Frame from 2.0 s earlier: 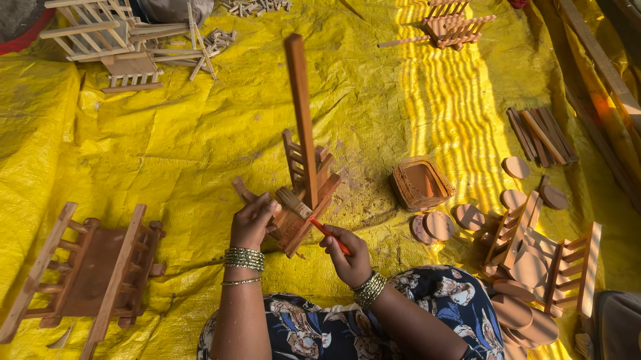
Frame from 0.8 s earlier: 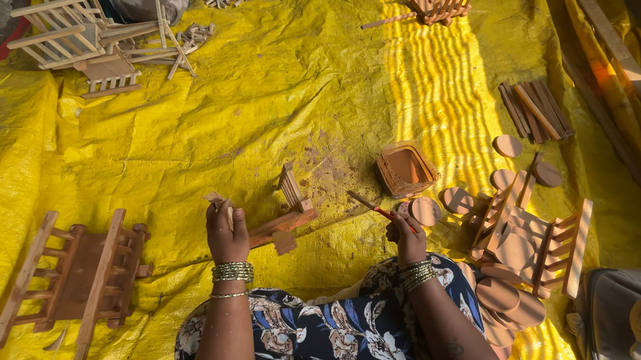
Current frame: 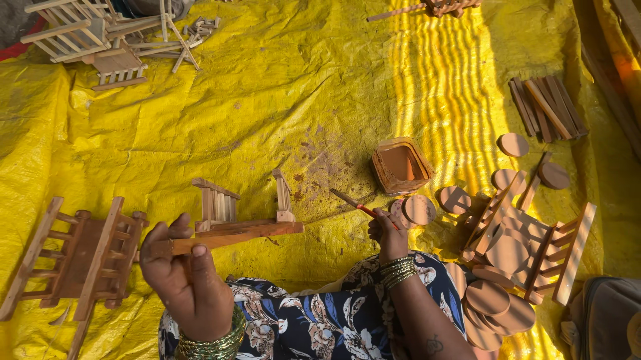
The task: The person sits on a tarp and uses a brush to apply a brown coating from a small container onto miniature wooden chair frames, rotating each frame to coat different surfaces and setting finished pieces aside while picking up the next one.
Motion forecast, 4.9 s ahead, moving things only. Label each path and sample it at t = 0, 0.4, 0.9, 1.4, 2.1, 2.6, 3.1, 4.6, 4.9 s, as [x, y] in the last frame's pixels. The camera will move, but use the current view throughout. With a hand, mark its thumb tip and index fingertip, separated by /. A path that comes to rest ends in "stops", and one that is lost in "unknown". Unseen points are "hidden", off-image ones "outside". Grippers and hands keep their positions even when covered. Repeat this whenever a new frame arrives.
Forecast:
miniature wooden frame with long pole: [245, 220] [274, 219] [291, 175] [279, 184] [280, 203] [274, 208] [265, 202] stops
red-handled paintbrush: [361, 207] [368, 202] [410, 171] [407, 162] [420, 173] [427, 184] [421, 188] [410, 195] [332, 206]
left hand: [200, 253]/[169, 237] [198, 181]/[200, 178] [99, 186]/[117, 185] [74, 216]/[92, 208] [70, 232]/[92, 228] [58, 258]/[87, 238] [56, 261]/[83, 242] [59, 259]/[86, 242] [63, 255]/[93, 240]
right hand: [381, 213]/[373, 210] [392, 208]/[383, 206] [415, 176]/[415, 174] [406, 160]/[411, 162] [430, 170]/[433, 171] [440, 179]/[437, 179] [431, 182]/[430, 180] [434, 208]/[427, 207] [365, 204]/[356, 206]

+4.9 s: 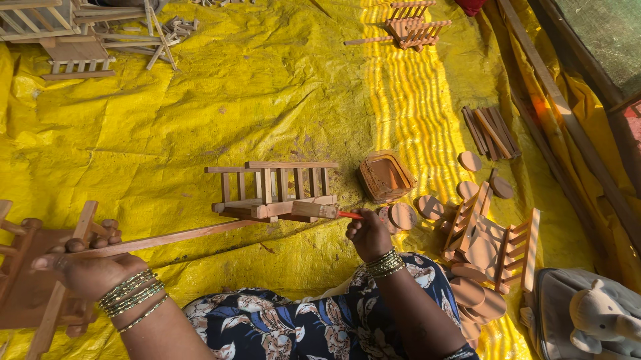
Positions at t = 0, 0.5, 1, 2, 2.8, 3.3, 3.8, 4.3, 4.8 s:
miniature wooden frame with long pole: [264, 204] [256, 202] [257, 204] [261, 204] [256, 214] [253, 210] [252, 208] [256, 204] [259, 204]
red-handled paintbrush: [335, 213] [309, 203] [311, 210] [342, 209] [329, 209] [332, 208] [354, 194] [356, 190] [360, 192]
left hand: [32, 269]/[70, 250] [21, 273]/[59, 251] [17, 275]/[56, 253] [9, 266]/[53, 250] outside/[19, 281] outside/[14, 287] outside/[30, 280] outside/[34, 272] outside/[47, 275]
right hand: [367, 211]/[359, 213] [338, 195]/[328, 199] [336, 205]/[326, 209] [366, 206]/[355, 210] [352, 203]/[343, 208] [342, 208]/[337, 209] [372, 186]/[365, 193] stops

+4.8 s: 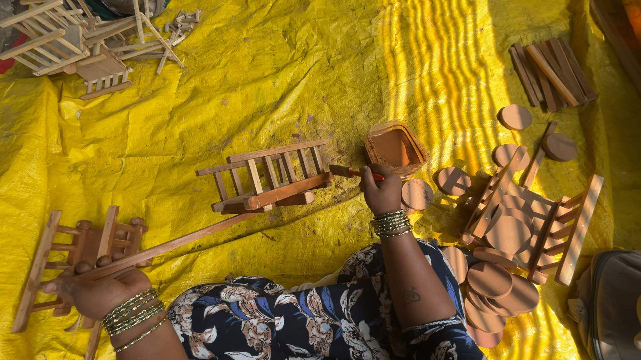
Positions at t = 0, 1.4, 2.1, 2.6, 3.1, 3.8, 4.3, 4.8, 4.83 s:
miniature wooden frame with long pole: [262, 192] [240, 190] [239, 187] [241, 192] [242, 194] [236, 202] [225, 205] [217, 211] [216, 213]
red-handled paintbrush: [357, 173] [324, 198] [318, 190] [312, 195] [320, 203] [319, 197] [297, 222] [307, 222] [304, 220]
left hand: [44, 292]/[81, 271] [26, 245]/[42, 230] [23, 243]/[45, 232] [21, 239]/[41, 237] [17, 271]/[57, 249] [86, 232]/[94, 226] [156, 184]/[157, 177] [160, 189]/[160, 184] [160, 191]/[161, 185]
right hand: [364, 167]/[362, 171] [336, 208]/[332, 204] [332, 205]/[329, 198] [320, 208]/[317, 198] [321, 210]/[321, 202] [346, 200]/[335, 195] [315, 242]/[307, 233] [319, 236]/[310, 226] [317, 233]/[308, 224]

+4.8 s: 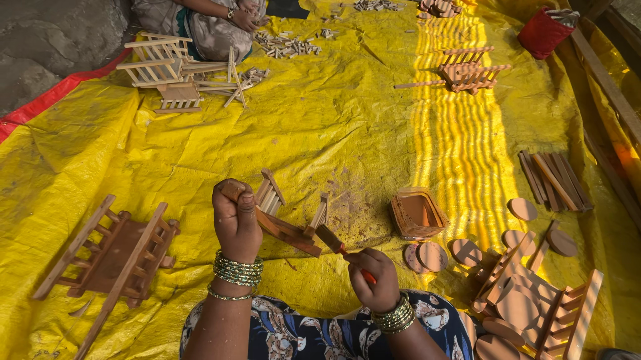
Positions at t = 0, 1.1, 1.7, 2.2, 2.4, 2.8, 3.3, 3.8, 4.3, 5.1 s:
miniature wooden frame with long pole: [282, 224] [280, 238] [266, 236] [257, 226] [262, 228] [263, 227] [262, 224] [267, 224] [275, 221] [277, 224]
red-handled paintbrush: [344, 252] [352, 234] [312, 241] [305, 212] [313, 219] [302, 218] [305, 216] [306, 237] [325, 256] [365, 265]
left hand: [249, 194]/[245, 191] [268, 194]/[260, 199] [253, 226]/[247, 205] [261, 225]/[248, 206] [262, 231]/[251, 214] [265, 229]/[253, 209] [266, 231]/[255, 211] [269, 229]/[256, 210] [275, 224]/[261, 210] [262, 229]/[251, 219]
right hand: [353, 266]/[346, 256] [357, 231]/[355, 226] [316, 242]/[313, 234] [312, 219]/[314, 209] [315, 224]/[316, 218] [302, 222]/[306, 216] [300, 220]/[304, 214] [313, 249]/[307, 240] [349, 289]/[340, 279] [393, 271]/[388, 268]

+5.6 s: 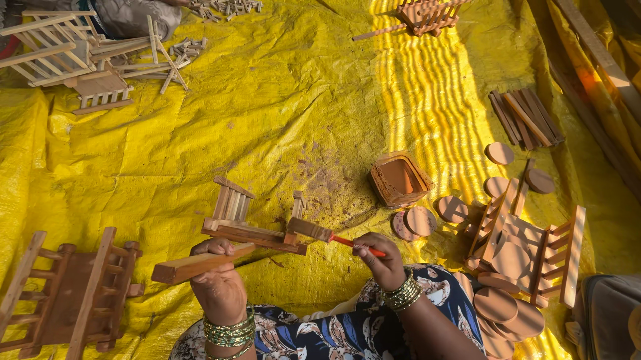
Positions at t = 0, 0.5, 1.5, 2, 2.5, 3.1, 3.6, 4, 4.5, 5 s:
red-handled paintbrush: [334, 238] [331, 225] [326, 224] [320, 222] [329, 220] [329, 226] [326, 222] [328, 224] [324, 235] [328, 247]
left hand: [193, 275]/[220, 252] [205, 268]/[220, 246] [220, 260]/[237, 236] [218, 253]/[235, 240] [218, 257]/[234, 242] [209, 267]/[226, 246] [199, 281]/[219, 254] [183, 301]/[204, 272] [180, 311]/[200, 273] [173, 315]/[197, 278]
right hand: [363, 251]/[357, 245] [351, 244]/[345, 235] [348, 233]/[344, 226] [344, 229]/[338, 222] [351, 226]/[349, 219] [351, 233]/[348, 227] [343, 235]/[341, 227] [345, 237]/[342, 233] [339, 242]/[334, 235] [345, 255]/[338, 248]

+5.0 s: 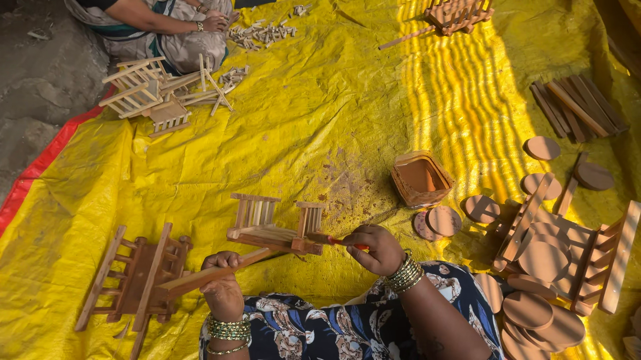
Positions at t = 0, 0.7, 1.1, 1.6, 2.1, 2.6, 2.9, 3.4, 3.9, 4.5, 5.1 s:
red-handled paintbrush: [335, 241] [333, 226] [324, 246] [332, 251] [335, 238] [328, 248] [332, 241] [342, 223] [323, 234] [335, 237] [347, 234]
left hand: [201, 290]/[225, 264] [202, 296]/[222, 268] [201, 300]/[221, 270] [198, 301]/[219, 272] [197, 302]/[218, 271] [197, 306]/[217, 273] [196, 303]/[215, 273] [197, 305]/[216, 274] [198, 306]/[217, 274] [200, 306]/[220, 274] [198, 312]/[220, 280]
right hand: [351, 249]/[345, 242] [349, 242]/[345, 232] [338, 262]/[333, 254] [348, 258]/[343, 252] [357, 238]/[352, 236] [348, 251]/[343, 248] [354, 239]/[350, 237] [362, 235]/[357, 232] [350, 251]/[344, 243] [356, 248]/[353, 243] [362, 236]/[358, 232]

